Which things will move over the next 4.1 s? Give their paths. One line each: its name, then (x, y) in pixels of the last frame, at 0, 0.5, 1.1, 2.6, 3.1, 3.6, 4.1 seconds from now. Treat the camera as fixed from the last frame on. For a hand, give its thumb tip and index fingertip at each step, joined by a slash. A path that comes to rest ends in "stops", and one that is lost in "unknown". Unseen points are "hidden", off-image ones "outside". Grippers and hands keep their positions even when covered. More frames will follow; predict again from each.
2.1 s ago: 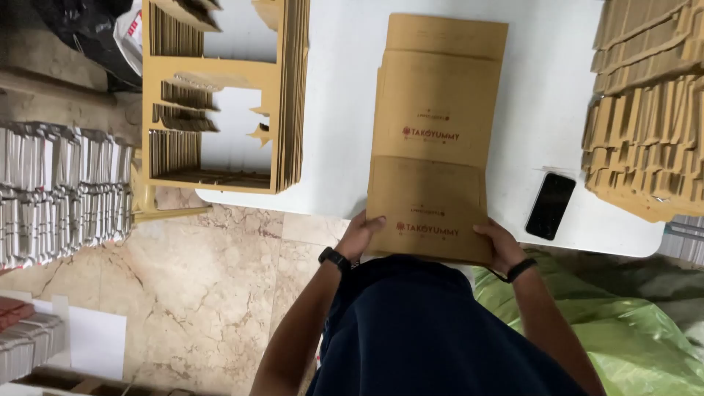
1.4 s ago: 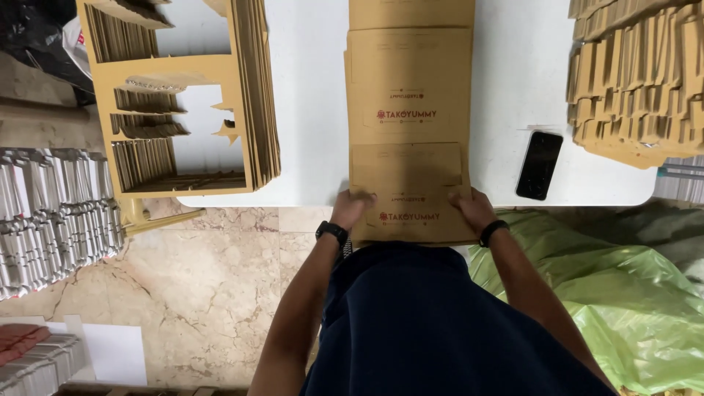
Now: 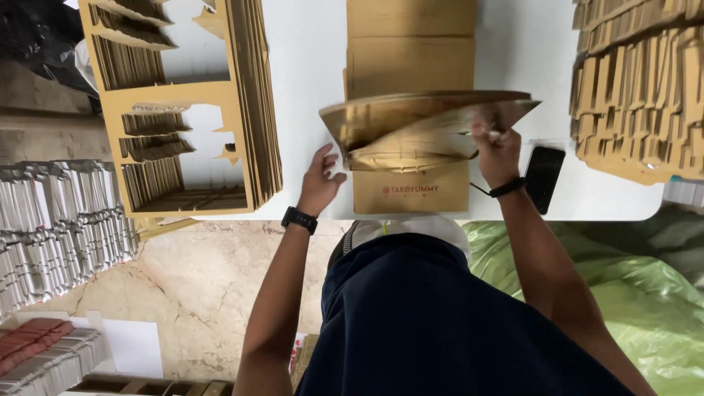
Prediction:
stack of brown printed die-cut cardboard sheets: (424, 126) (472, 35) (472, 39) (494, 173) (498, 164) (496, 155) (488, 175)
left hand: (344, 176)/(329, 146) (370, 91)/(344, 77) (358, 119)/(354, 108) (363, 164)/(359, 150) (360, 163)/(332, 152) (375, 167)/(324, 159) (388, 168)/(358, 152)
right hand: (472, 123)/(477, 131) (608, 50)/(622, 79) (569, 41)/(568, 82) (567, 176)/(560, 163) (569, 164)/(572, 143) (564, 159)/(566, 153) (555, 161)/(552, 184)

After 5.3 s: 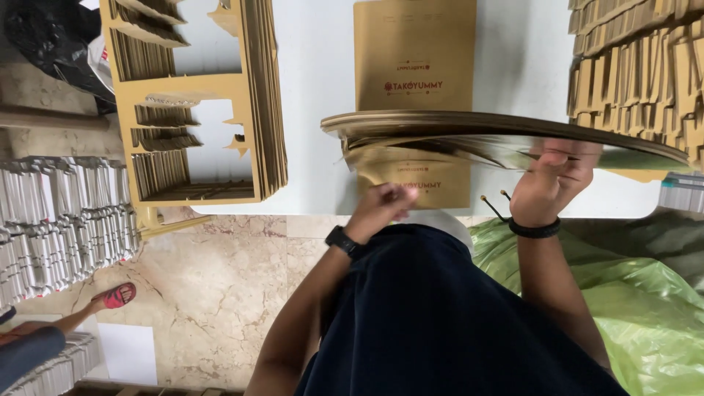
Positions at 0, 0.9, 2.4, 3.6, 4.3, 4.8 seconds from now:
stack of brown printed die-cut cardboard sheets: (495, 134) (492, 134) (410, 156) (417, 135) stops
left hand: (416, 192)/(417, 196) (365, 141)/(373, 138) (365, 197)/(367, 184) (366, 161)/(360, 168) (375, 186)/(370, 173) (362, 199)/(364, 179)
right hand: (559, 150)/(555, 147) (550, 156)/(575, 132) (475, 204)/(463, 189) (446, 173)/(453, 165) (453, 171)/(459, 168) (449, 168)/(455, 158)

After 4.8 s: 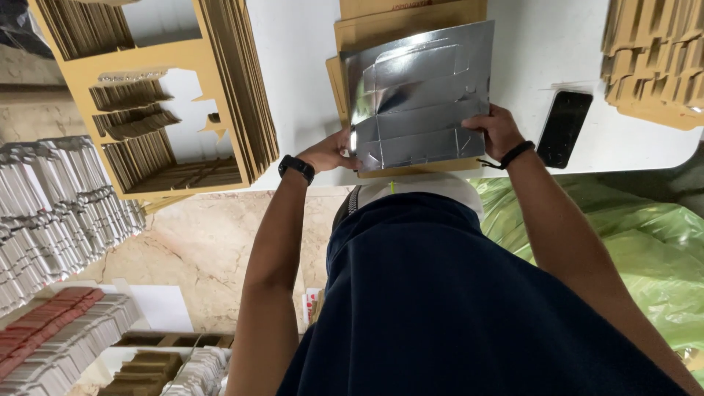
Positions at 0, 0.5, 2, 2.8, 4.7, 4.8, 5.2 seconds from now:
stack of brown printed die-cut cardboard sheets: (416, 90) (408, 97) (411, 124) (406, 84) outside outside (408, 62)
left hand: (358, 166)/(360, 143) (359, 158)/(362, 139) (340, 170)/(330, 161) (374, 137)/(367, 128) outside outside (372, 138)/(365, 132)
right hand: (456, 124)/(463, 110) (455, 137)/(458, 129) (490, 161)/(493, 143) (453, 131)/(459, 127) unknown

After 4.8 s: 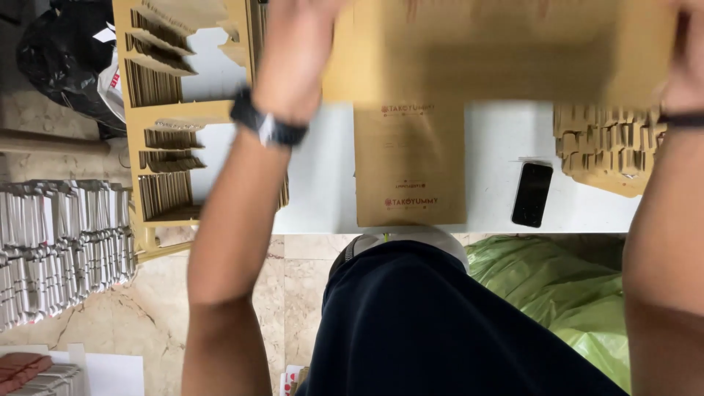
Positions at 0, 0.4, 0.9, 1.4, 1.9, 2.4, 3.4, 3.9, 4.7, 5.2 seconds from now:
stack of brown printed die-cut cardboard sheets: (495, 46) (406, 135) (406, 140) (406, 142) (403, 140) (392, 145) (405, 140) (407, 141) (406, 138) (401, 144)
left hand: outside (376, 190)/(369, 187) (376, 188)/(369, 190) (368, 213)/(358, 214) (362, 216)/(354, 213) (343, 199)/(349, 206) (374, 207)/(369, 212) (382, 205)/(373, 212) (368, 184)/(360, 196) (365, 180)/(355, 199)
right hand: (636, 16)/(618, 12) (445, 189)/(452, 185) (454, 196)/(461, 191) (431, 200)/(436, 194) (384, 230)/(388, 212) (390, 220)/(383, 211) (373, 209)/(382, 215) (384, 210)/(387, 215) (365, 176)/(375, 191) (374, 202)/(379, 208)

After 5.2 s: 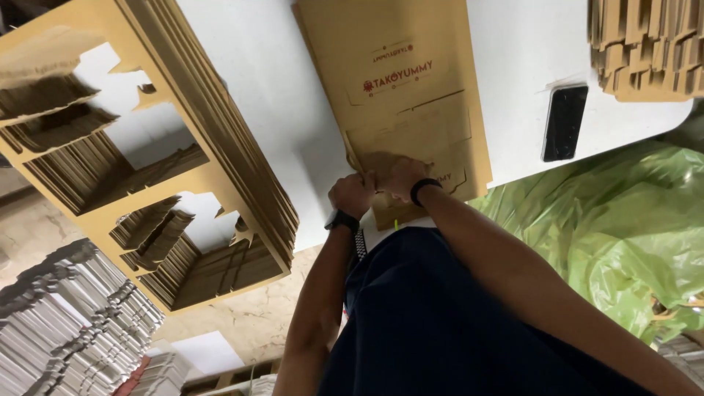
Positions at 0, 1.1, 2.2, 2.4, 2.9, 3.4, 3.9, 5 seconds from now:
stack of brown printed die-cut cardboard sheets: (398, 112) (395, 113) (400, 114) (404, 104) (406, 112) (405, 104) (418, 106) (406, 104)
left hand: (370, 171)/(366, 195) (383, 175)/(372, 193) (372, 166)/(370, 175) (377, 171)/(376, 180) (389, 196)/(358, 181) (391, 200)/(369, 197) (396, 197)/(363, 189) (470, 156)/(434, 107)
right hand: (387, 188)/(396, 196) (393, 191)/(395, 188) (394, 179)/(399, 190) (393, 171)/(396, 184) (386, 184)/(397, 180) (447, 157)/(456, 168) (492, 143)/(469, 156) (466, 169)/(472, 177)

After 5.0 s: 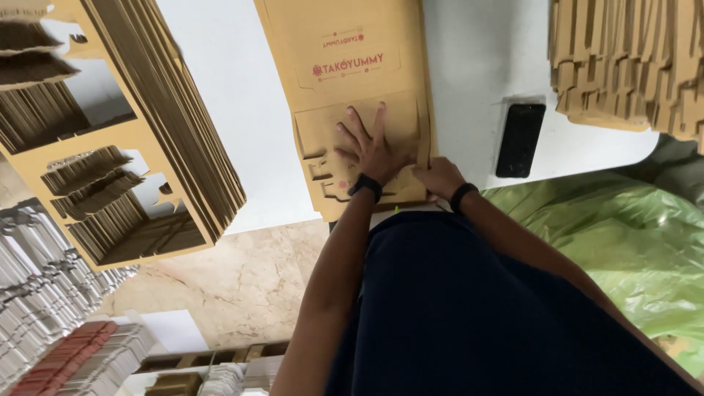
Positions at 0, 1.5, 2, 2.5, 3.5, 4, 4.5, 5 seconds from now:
stack of brown printed die-cut cardboard sheets: (354, 99) (360, 102) (361, 86) (366, 77) (349, 77) (356, 74) (361, 79) (357, 85)
left hand: (414, 160)/(379, 105) (404, 168)/(386, 112) (418, 162)/(392, 112) (421, 145)/(388, 104) (415, 131)/(386, 97) (409, 143)/(380, 104) (408, 127)/(388, 101) (400, 133)/(380, 103)
right hand: (406, 172)/(415, 182) (412, 159)/(412, 163) (423, 146)/(437, 154) (452, 141)/(426, 134) unknown

